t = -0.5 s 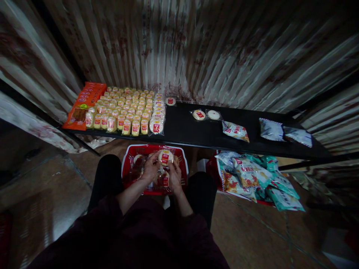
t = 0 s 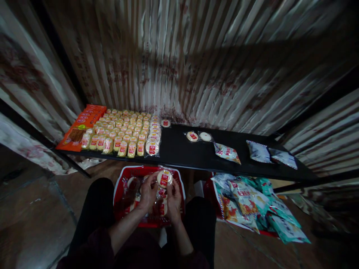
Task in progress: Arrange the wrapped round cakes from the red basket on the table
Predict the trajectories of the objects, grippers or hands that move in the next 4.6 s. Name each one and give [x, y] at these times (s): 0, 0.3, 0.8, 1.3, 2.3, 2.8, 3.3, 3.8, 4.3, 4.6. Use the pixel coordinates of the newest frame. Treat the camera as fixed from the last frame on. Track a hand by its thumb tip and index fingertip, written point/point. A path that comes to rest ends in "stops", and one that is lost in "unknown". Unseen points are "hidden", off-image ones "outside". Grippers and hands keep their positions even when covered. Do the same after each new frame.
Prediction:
wrapped round white cake with red label: [164, 179] [166, 174] [173, 157] [173, 151] [173, 139] [173, 135] [172, 130] [169, 128] [168, 126] [167, 125]
left hand: [158, 184]/[160, 175] [159, 179]/[162, 171] [166, 162]/[168, 154] [167, 158]/[169, 150] [171, 146]/[171, 139] [173, 142]/[172, 136] [173, 134]/[173, 130] [173, 130]/[172, 128] unknown
right hand: [169, 185]/[172, 177] [171, 180]/[173, 173] [178, 160]/[178, 156] [178, 154]/[178, 151] [177, 143]/[177, 140] [177, 139]/[177, 137] [175, 134]/[175, 132] [173, 132]/[173, 129] stops

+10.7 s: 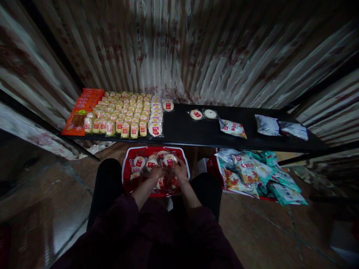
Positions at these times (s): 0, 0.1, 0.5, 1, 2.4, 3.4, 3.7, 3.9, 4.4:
wrapped round white cake with red label: [170, 161] [170, 161] [167, 158] [167, 158] [162, 157] [169, 156] [170, 155] stops

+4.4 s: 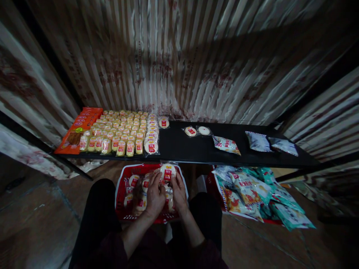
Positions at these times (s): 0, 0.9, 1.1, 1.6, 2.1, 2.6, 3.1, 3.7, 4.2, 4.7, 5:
wrapped round white cake with red label: [168, 173] [170, 161] [170, 155] [173, 144] [172, 135] [170, 130] [169, 127] [167, 126] stops
left hand: [160, 187]/[162, 174] [162, 175]/[165, 164] [164, 170]/[166, 160] [170, 158]/[170, 148] [173, 149]/[172, 139] [172, 142]/[173, 134] [172, 138]/[172, 131] [169, 136]/[170, 131] stops
right hand: [172, 176]/[171, 170] [175, 164]/[175, 158] [176, 159]/[176, 154] [178, 146]/[178, 144] [176, 137]/[176, 136] [174, 132]/[175, 129] [173, 130]/[173, 128] [170, 129]/[170, 127] stops

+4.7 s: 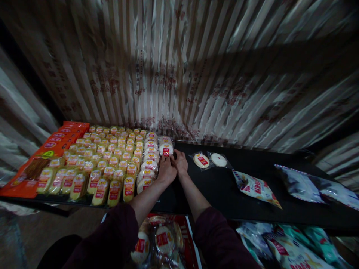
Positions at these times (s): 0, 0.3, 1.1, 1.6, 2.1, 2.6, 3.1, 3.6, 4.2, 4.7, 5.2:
wrapped round white cake with red label: [163, 238] [163, 238] [163, 238] [163, 238] [163, 238] [163, 238] [163, 238] [163, 238] [163, 238] [143, 247] [152, 240]
left hand: [171, 166]/[171, 158] [171, 164]/[171, 158] [171, 166]/[171, 156] [172, 165]/[171, 156] [174, 166]/[175, 160] [175, 177]/[177, 174] [175, 209]/[180, 197] [161, 248]/[169, 228] [129, 253]/[134, 231] [139, 246]/[138, 242] [146, 261]/[143, 246]
right hand: [171, 155]/[173, 151] [171, 155]/[172, 151] [171, 156]/[172, 152] [174, 157]/[172, 151] [175, 157]/[174, 152] [176, 169]/[172, 164] [177, 193]/[169, 186] [169, 225]/[160, 214] [149, 248]/[145, 239] [151, 238]/[148, 233] [159, 254]/[158, 232]

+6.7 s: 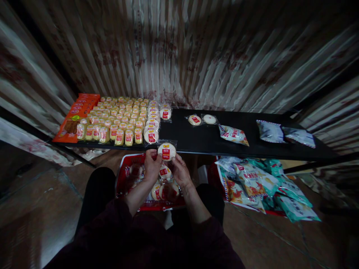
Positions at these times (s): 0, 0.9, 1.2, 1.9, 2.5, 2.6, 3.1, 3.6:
wrapped round white cake with red label: [167, 152] [160, 154] [160, 156] [162, 157] [168, 151] [170, 150] [175, 147] [172, 140]
left hand: [160, 154]/[157, 152] [166, 156]/[165, 153] [162, 155]/[161, 152] [164, 156]/[163, 153] [163, 151]/[166, 149] [167, 153]/[167, 149] [167, 154]/[169, 146] [165, 150]/[167, 141]
right hand: [172, 159]/[171, 153] [168, 164]/[165, 153] [172, 161]/[168, 154] [170, 160]/[169, 156] [166, 165]/[169, 152] [170, 162]/[171, 152] [180, 153]/[179, 148] [177, 145]/[176, 143]

